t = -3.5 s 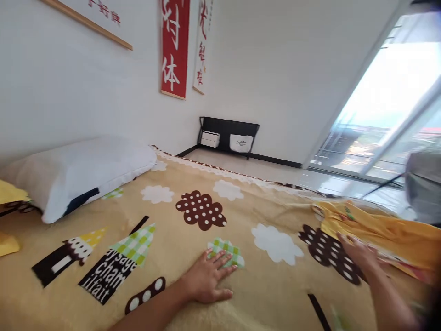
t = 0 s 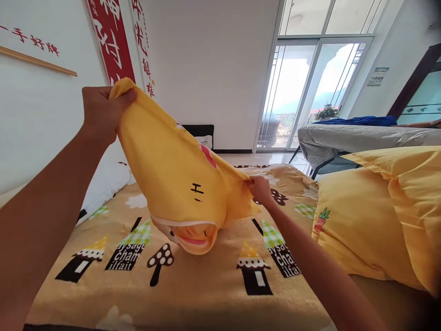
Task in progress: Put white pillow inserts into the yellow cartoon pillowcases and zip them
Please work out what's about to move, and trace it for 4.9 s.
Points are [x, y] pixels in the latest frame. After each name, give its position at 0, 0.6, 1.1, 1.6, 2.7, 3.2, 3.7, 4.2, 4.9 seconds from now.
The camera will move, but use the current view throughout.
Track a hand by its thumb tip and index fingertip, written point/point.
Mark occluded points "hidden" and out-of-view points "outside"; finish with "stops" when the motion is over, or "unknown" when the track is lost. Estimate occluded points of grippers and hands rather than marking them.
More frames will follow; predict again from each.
yellow rabbit-print pillowcase: [187, 179] [191, 206] [192, 195] [194, 198] hidden hidden [212, 243] [212, 219] [213, 225]
left hand: [136, 93]/[126, 98] [100, 107]/[92, 104] [96, 102]/[87, 102] [86, 106]/[76, 108] unknown
right hand: [247, 182]/[246, 187] [247, 192]/[245, 172] [263, 170]/[256, 162] [280, 201]/[282, 196] unknown

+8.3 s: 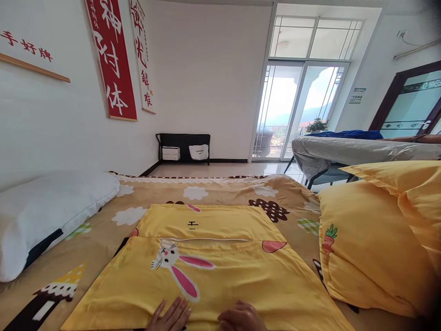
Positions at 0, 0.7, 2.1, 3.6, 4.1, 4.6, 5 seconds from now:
left hand: [182, 326]/[190, 310] [190, 317]/[199, 314] [223, 330]/[229, 304] [179, 218]/[179, 212] [208, 220]/[209, 213] [165, 210]/[162, 207] [205, 229]/[205, 220]
right hand: [217, 320]/[216, 323] [207, 317]/[216, 325] [201, 267]/[195, 256] [218, 216]/[217, 211] [211, 218]/[207, 213] [250, 215]/[252, 210] [218, 228]/[217, 220]

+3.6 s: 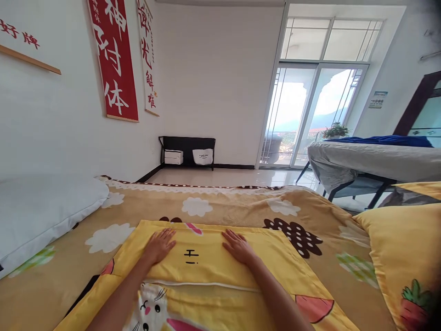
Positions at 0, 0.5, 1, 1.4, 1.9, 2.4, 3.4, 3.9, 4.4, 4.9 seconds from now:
left hand: [172, 242]/[173, 232] [210, 247]/[211, 236] [155, 229]/[153, 224] [205, 263]/[206, 247] [102, 310]/[116, 283] [189, 309]/[198, 279] outside outside outside outside
right hand: [224, 243]/[223, 233] [214, 245]/[210, 236] [266, 242]/[268, 233] [224, 262]/[223, 247] outside/[303, 302] [233, 326]/[228, 290] outside outside outside outside

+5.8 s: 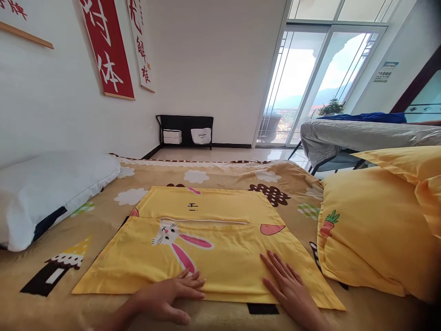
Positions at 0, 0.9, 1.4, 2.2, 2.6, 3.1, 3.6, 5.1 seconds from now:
left hand: [187, 321]/[206, 294] [119, 261]/[123, 243] [158, 231]/[160, 219] [159, 207]/[159, 199] [199, 201]/[202, 196] [166, 195]/[165, 189] [184, 198]/[183, 192] [199, 201]/[199, 195]
right hand: [264, 281]/[261, 256] [269, 253]/[269, 236] outside/[123, 289] [212, 201]/[214, 196] [202, 201]/[200, 196] [245, 199]/[249, 194] [223, 199]/[225, 194] [212, 202]/[213, 196]

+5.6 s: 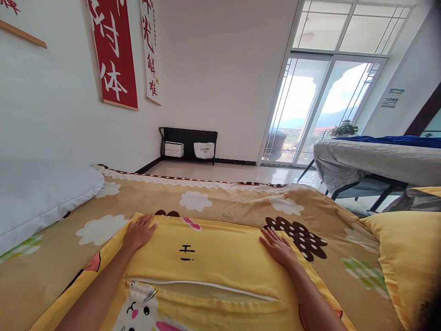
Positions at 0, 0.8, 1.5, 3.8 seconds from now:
left hand: [156, 225]/[153, 216] [189, 234]/[188, 224] [155, 246]/[159, 231] outside
right hand: [263, 239]/[263, 230] [225, 235]/[226, 226] [263, 262]/[263, 246] unknown

